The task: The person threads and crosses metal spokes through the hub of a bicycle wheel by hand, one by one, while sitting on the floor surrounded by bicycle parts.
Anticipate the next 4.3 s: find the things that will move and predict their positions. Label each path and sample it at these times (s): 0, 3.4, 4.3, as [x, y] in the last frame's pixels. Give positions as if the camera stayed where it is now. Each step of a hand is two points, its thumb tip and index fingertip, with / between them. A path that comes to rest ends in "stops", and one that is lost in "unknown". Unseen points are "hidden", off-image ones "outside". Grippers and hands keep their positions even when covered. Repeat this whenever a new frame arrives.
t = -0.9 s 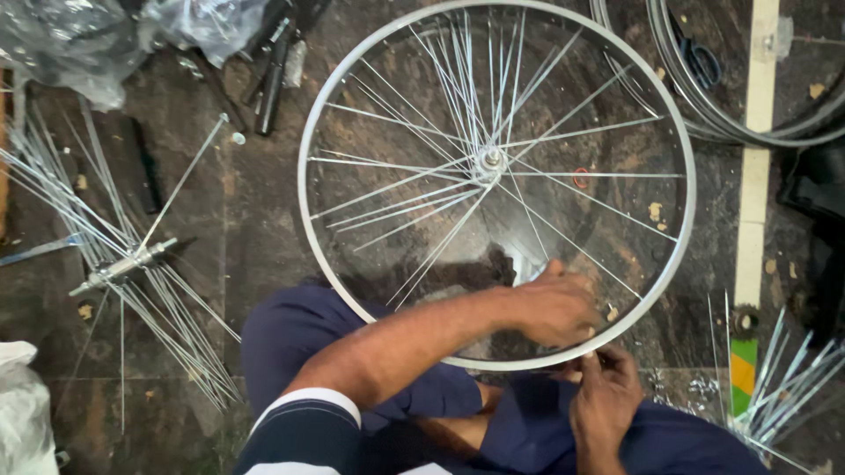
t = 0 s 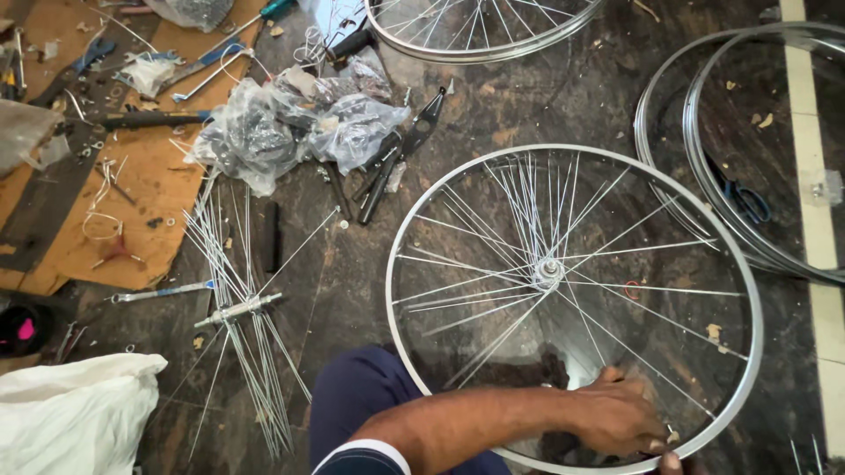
partly laced silver bicycle wheel: [565, 297] [540, 309] [558, 288]
left hand: [646, 449]/[651, 445] [602, 167]/[611, 164] [687, 189]/[701, 183]

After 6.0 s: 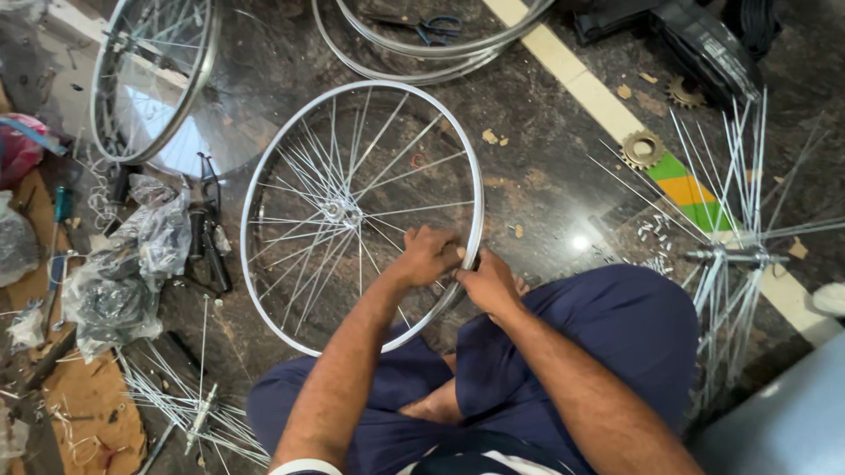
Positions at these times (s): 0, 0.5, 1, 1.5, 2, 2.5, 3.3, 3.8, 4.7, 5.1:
partly laced silver bicycle wheel: [359, 216] [352, 231] [346, 217] [340, 215] [330, 209] [321, 216] [339, 213] [343, 216] [332, 212] [328, 217]
left hand: [461, 255]/[455, 255] [466, 215]/[464, 198] [467, 204]/[465, 200] [465, 203]/[467, 198] [314, 234]/[323, 235] [297, 220]/[298, 220] [306, 230]/[305, 230] [391, 275]/[398, 280] [438, 258]/[443, 259] [424, 252]/[424, 251]
right hand: [457, 272]/[466, 258] [457, 280]/[466, 268] [453, 274]/[462, 266] [451, 272]/[460, 268] [445, 259]/[449, 271] [442, 257]/[446, 270] [449, 250]/[453, 262] [452, 254]/[459, 266] [478, 271]/[474, 262] [465, 262]/[464, 253]

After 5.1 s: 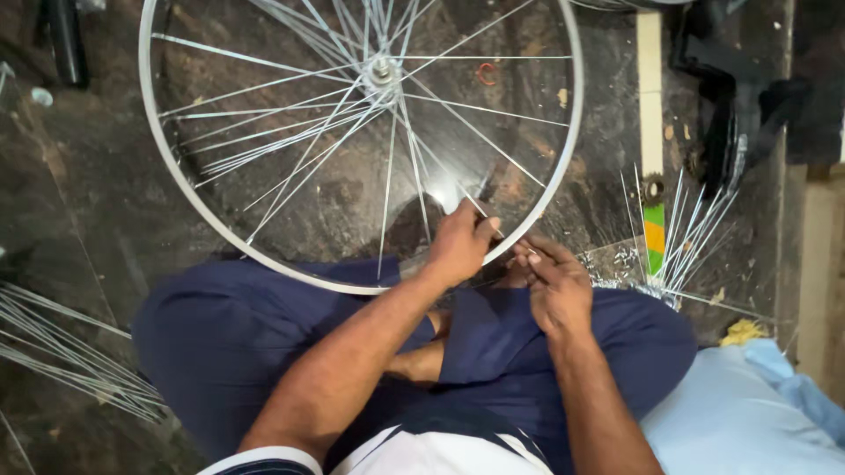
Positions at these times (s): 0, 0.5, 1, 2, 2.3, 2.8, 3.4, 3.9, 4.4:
left hand: [495, 220]/[485, 215] [495, 218]/[478, 210] [498, 221]/[481, 213] [497, 219]/[483, 216] [500, 218]/[483, 214] [511, 250]/[503, 226] [502, 242]/[494, 230] [497, 236]/[494, 230] [504, 228]/[501, 224]
right hand: [533, 252]/[530, 240] [527, 249]/[524, 243] [513, 247]/[514, 236] [512, 246]/[514, 236] [513, 246]/[516, 238] [507, 242]/[508, 234] [502, 246]/[506, 238] [511, 252]/[505, 242] [500, 245]/[493, 244]

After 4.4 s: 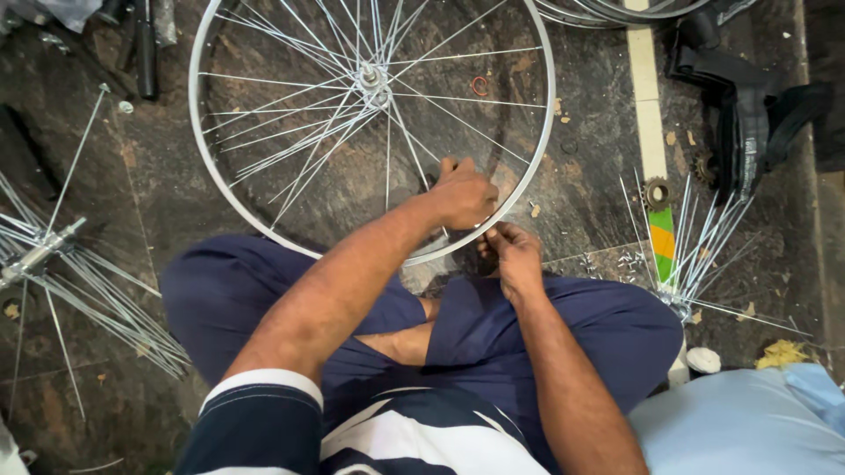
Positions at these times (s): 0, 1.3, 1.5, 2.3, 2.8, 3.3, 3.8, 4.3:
left hand: [489, 211]/[487, 208] [470, 185]/[449, 162] [451, 218]/[446, 216] [471, 196]/[456, 185] [469, 197]/[454, 182] [471, 196]/[455, 188] [476, 201]/[454, 183] [478, 202]/[453, 184]
right hand: [489, 229]/[482, 229] [490, 226]/[486, 225] [491, 223]/[490, 225] [484, 225]/[487, 220] [479, 225]/[483, 219] [481, 223]/[484, 219] [481, 220]/[486, 213] [487, 218]/[491, 212]

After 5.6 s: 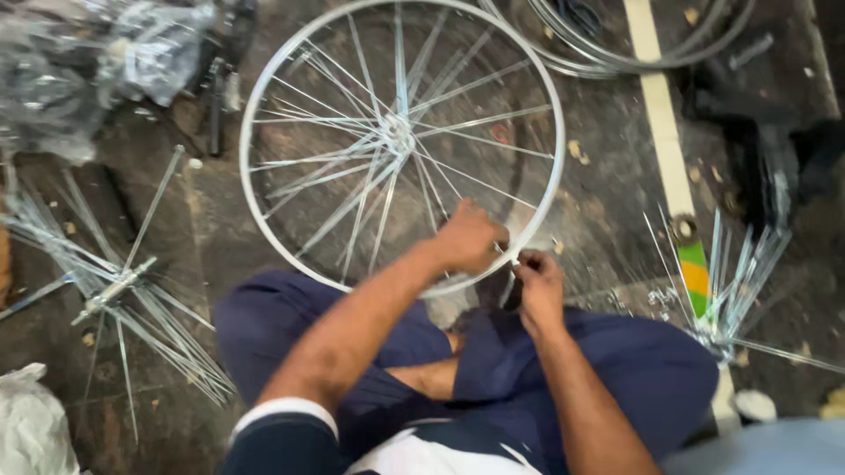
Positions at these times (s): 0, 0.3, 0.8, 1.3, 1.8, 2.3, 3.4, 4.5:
partly laced silver bicycle wheel: [401, 142] [400, 139] [404, 140] [405, 145] [394, 154] [385, 142] [386, 154] [382, 139]
left hand: [496, 255]/[500, 241] [499, 255]/[497, 250] [509, 245]/[504, 238] [508, 245]/[505, 238] [496, 247]/[493, 244] [367, 217]/[341, 191] [401, 221]/[384, 196] [487, 232]/[485, 232]
right hand: [517, 267]/[520, 261] [524, 271]/[519, 256] [517, 271]/[511, 262] [534, 260]/[534, 250] [534, 241]/[537, 236] [384, 154]/[386, 168] [443, 234]/[455, 251] [525, 262]/[522, 253]

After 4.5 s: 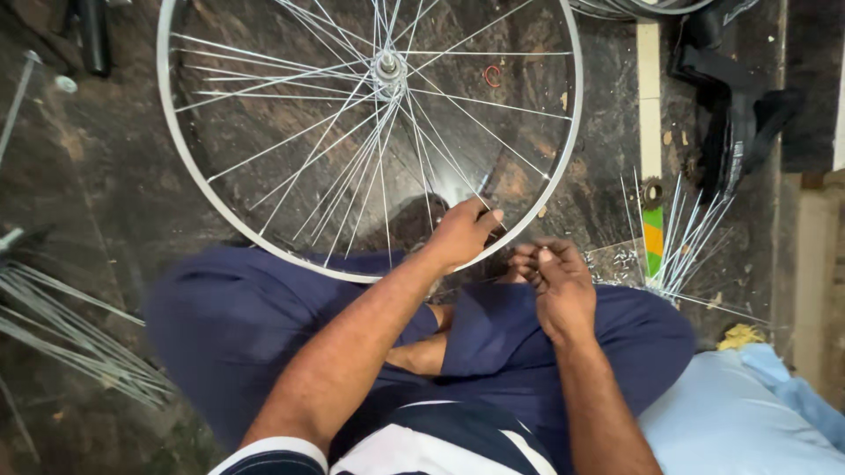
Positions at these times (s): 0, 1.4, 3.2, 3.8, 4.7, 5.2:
partly laced silver bicycle wheel: [375, 87] [369, 75] [372, 50] [377, 38] stops
left hand: [498, 214]/[490, 212] [502, 207]/[493, 215] [472, 173]/[478, 157] [469, 168]/[478, 152] [471, 168]/[480, 159] [476, 163]/[485, 154]
right hand: [540, 251]/[534, 240] [513, 233]/[519, 226] [460, 172]/[465, 164] [463, 161]/[468, 153] unknown

